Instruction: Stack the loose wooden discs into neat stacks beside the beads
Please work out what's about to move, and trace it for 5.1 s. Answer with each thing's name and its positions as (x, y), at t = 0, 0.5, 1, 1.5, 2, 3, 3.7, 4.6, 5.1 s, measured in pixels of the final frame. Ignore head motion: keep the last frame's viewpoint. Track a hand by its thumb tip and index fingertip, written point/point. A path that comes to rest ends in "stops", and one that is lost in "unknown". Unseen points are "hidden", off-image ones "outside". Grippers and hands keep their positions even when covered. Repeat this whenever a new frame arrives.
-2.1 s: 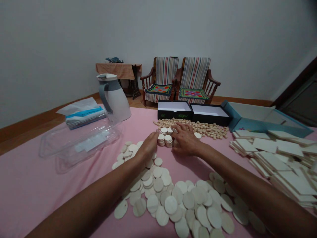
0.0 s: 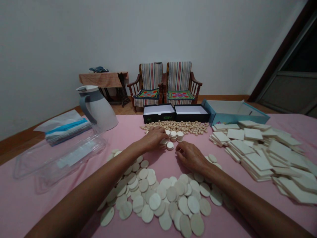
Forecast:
round wooden disc: hidden hidden hidden hidden hidden (183, 160) (170, 143) stops
left hand: (166, 148)/(169, 141) (164, 146)/(167, 141) (164, 148)/(167, 141) (164, 149)/(168, 141) (166, 147)/(168, 138) (159, 172)/(162, 169) stops
right hand: (179, 152)/(177, 152) (179, 152)/(177, 152) (179, 153)/(177, 152) (179, 153)/(177, 153) (183, 159)/(180, 159) (188, 164)/(182, 159) (172, 146)/(173, 143) (184, 173)/(176, 170) (187, 168)/(178, 161)

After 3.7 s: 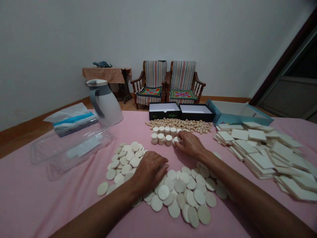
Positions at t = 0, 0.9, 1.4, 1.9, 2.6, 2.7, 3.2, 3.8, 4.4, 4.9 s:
round wooden disc: hidden (184, 163) (186, 159) (178, 139) (177, 138) (177, 138) (177, 138) (177, 138) hidden hidden
round wooden disc: hidden hidden hidden hidden (204, 157) (204, 157) (204, 157) (192, 151) (176, 137) (176, 138)
right hand: (178, 142)/(179, 139) (190, 167)/(182, 165) (193, 163)/(183, 157) (180, 142)/(181, 140) (204, 153)/(203, 152) (209, 156)/(205, 155) (208, 158)/(202, 155) (195, 155)/(190, 150) (177, 140)/(178, 138) (187, 146)/(182, 139)

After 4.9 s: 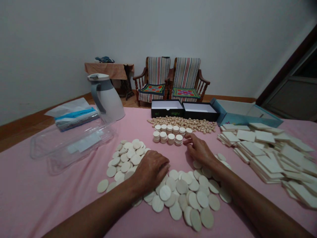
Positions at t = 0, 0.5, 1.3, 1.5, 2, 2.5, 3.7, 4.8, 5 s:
round wooden disc: (197, 165) (197, 165) (197, 164) (196, 164) (196, 164) (194, 162) (179, 135) stops
right hand: (190, 146)/(185, 138) (189, 146)/(182, 139) (178, 142)/(178, 137) (178, 143)/(178, 137) (199, 162)/(195, 159) (201, 165)/(190, 159) (181, 139)/(181, 136) (215, 177)/(206, 169) (209, 169)/(207, 165)

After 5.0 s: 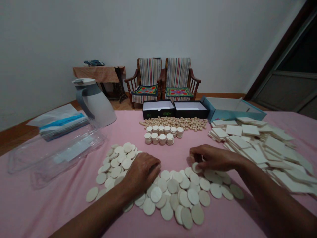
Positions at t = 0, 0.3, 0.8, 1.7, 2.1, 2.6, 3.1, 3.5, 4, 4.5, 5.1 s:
round wooden disc: (197, 167) (182, 146) (180, 143) (177, 142) (177, 142) (177, 141) (177, 141) (177, 141) hidden hidden hidden
round wooden disc: hidden (196, 165) (196, 165) (196, 165) (196, 165) (196, 165) (195, 165) (184, 151) (177, 141) stops
round wooden disc: hidden (189, 172) (189, 172) (189, 172) (189, 172) (189, 172) (189, 172) (189, 172) (189, 172) (189, 172) (185, 156)
right hand: (199, 166)/(197, 163) (186, 144)/(182, 144) (180, 146)/(181, 143) (181, 145)/(181, 142) (180, 145)/(179, 142) (183, 145)/(184, 144) (198, 167)/(192, 161) (187, 154)/(185, 150) (182, 144)/(175, 139) (199, 171)/(190, 167) (190, 154)/(188, 153)

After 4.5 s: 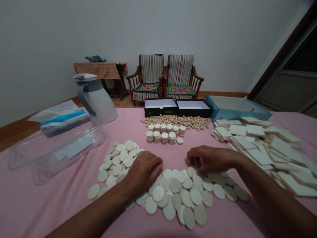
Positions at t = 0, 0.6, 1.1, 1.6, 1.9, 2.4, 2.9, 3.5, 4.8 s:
round wooden disc: (192, 171) (188, 155) (189, 153) (180, 139) (180, 139) (180, 139) hidden hidden hidden
round wooden disc: hidden (177, 173) (177, 173) (177, 173) (177, 173) (178, 172) (182, 137) stops
right hand: (202, 171)/(192, 166) (193, 153)/(190, 152) (194, 155)/(188, 151) (184, 142)/(180, 139) (184, 141)/(181, 139) (185, 177)/(173, 171) (184, 141)/(181, 137) (181, 140)/(180, 137) (190, 155)/(184, 150)

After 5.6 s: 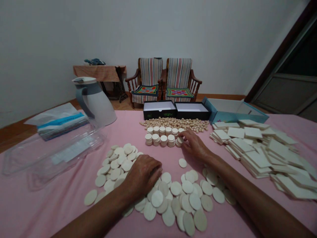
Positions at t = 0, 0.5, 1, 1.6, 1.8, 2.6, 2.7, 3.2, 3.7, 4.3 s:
round wooden disc: (182, 163) (182, 162) (182, 146) (180, 139) (179, 139) (180, 139) (180, 139) (180, 139) hidden hidden
round wooden disc: hidden hidden hidden hidden hidden (190, 176) (188, 169) (190, 156) (183, 140) (180, 138)
right hand: (185, 144)/(178, 139) (186, 163)/(181, 157) (184, 150)/(183, 146) (183, 143)/(179, 139) (184, 141)/(181, 138) (195, 175)/(189, 174) (194, 169)/(191, 169) (196, 159)/(189, 153) (186, 144)/(184, 140) (188, 141)/(183, 139)

